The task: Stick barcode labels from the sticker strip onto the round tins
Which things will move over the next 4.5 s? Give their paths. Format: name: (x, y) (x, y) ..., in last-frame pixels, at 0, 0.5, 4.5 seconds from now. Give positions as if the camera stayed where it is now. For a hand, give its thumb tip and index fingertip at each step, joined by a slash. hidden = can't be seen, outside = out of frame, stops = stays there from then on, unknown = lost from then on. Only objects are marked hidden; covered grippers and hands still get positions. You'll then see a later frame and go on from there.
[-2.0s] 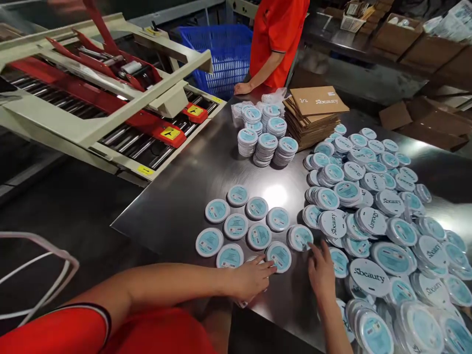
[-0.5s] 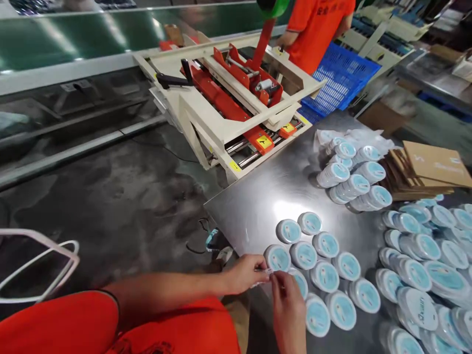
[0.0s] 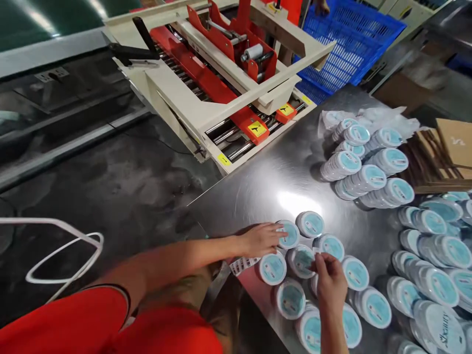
barcode sticker strip: (243, 264) (254, 271) hidden
left hand: (275, 254)/(274, 253) (297, 248)/(298, 246) unknown
right hand: (318, 252)/(318, 256) (329, 220)/(328, 225) (343, 258)/(340, 265)

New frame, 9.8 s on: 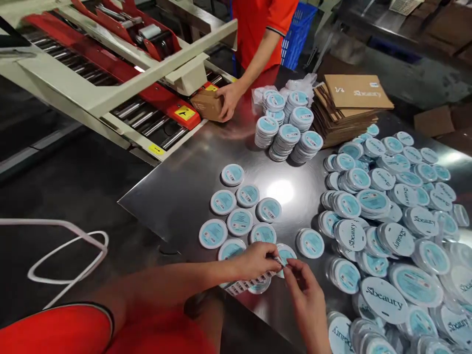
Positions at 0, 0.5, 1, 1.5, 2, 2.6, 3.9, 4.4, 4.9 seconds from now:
barcode sticker strip: (247, 284) (264, 293) (268, 294) (272, 303) (200, 264) (172, 247) (174, 230) (186, 254) hidden
small barcode label: hidden hidden hidden hidden hidden hidden hidden (202, 243) (242, 226)
left hand: (280, 269)/(279, 266) (304, 271)/(298, 268) (304, 264)/(304, 261) (304, 286)/(300, 287) (215, 243)/(212, 254) (187, 241)/(184, 242) (188, 224)/(181, 224) (196, 246)/(197, 244) (231, 260)/(227, 258)
right hand: (285, 266)/(283, 265) (320, 248)/(319, 255) (314, 244)/(316, 255) (301, 236)/(307, 242) (206, 249)/(212, 260) (176, 234)/(185, 243) (213, 205)/(227, 208) (194, 242)/(201, 249) (238, 222)/(246, 229)

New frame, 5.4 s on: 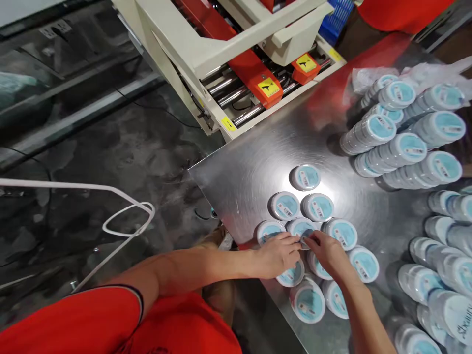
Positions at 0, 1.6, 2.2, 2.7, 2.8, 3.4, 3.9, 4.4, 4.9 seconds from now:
left hand: (298, 266)/(296, 256) (266, 258)/(262, 257) (292, 253)/(294, 251) (291, 254)/(291, 249) (290, 255)/(291, 248) (291, 257)/(294, 250) (292, 250)/(292, 247) (289, 246)/(292, 245) (288, 250)/(290, 249)
right hand: (305, 238)/(309, 246) (288, 255)/(289, 248) (309, 243)/(309, 240) (305, 245)/(310, 244) (304, 244)/(309, 245) (305, 236)/(307, 248) (309, 241)/(310, 252) (303, 237)/(308, 248) (301, 239)/(306, 248)

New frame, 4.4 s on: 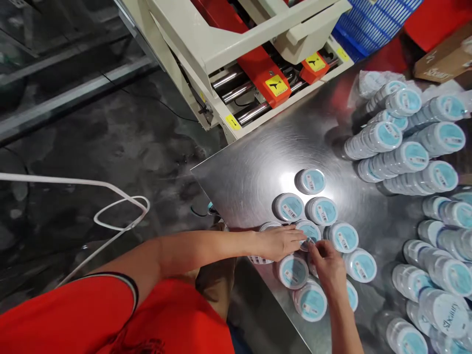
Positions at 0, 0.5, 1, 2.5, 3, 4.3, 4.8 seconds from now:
small barcode label: (308, 242) (308, 243) (306, 243) (323, 246) (303, 244) (307, 241) (306, 232)
left hand: (295, 250)/(297, 248) (293, 253)/(294, 252) (294, 252)/(293, 252) (287, 251)/(289, 251) (285, 251)/(288, 251) (284, 251)/(286, 252) (292, 252)/(290, 254)
right hand: (309, 242)/(312, 251) (307, 243)/(310, 251) (309, 243)/(312, 251) (320, 243)/(322, 250) (307, 241)/(313, 246) (323, 243)/(333, 243) unknown

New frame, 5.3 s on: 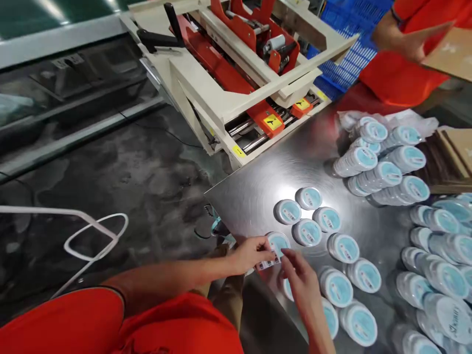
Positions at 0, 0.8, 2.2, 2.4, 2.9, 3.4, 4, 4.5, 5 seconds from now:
barcode sticker strip: (267, 262) (256, 270) (260, 252) (268, 257) (276, 289) (274, 287) (283, 301) (284, 296) (284, 289)
round white tin with blue label: (277, 245) (277, 245) (285, 237) stops
round white tin with blue label: (288, 287) (288, 287) (288, 287) (288, 287) (288, 287) (288, 287) (288, 287) (294, 263) (291, 263)
small barcode label: hidden hidden hidden hidden (287, 285) (282, 290) (315, 273) (290, 272) (289, 273)
left hand: (278, 257)/(268, 256) (261, 272)/(261, 272) (270, 247)/(267, 248) (282, 250)/(273, 248) (286, 291)/(282, 286) (280, 295)/(277, 292) (283, 308)/(281, 309) (278, 289)/(277, 297) (278, 287)/(276, 285)
right hand: (289, 256)/(286, 253) (282, 259)/(281, 268) (288, 244)/(298, 243) (289, 248)/(297, 243) (290, 289)/(285, 288) (285, 294)/(282, 296) (314, 271)/(313, 277) (293, 270)/(294, 279) (292, 269)/(294, 279)

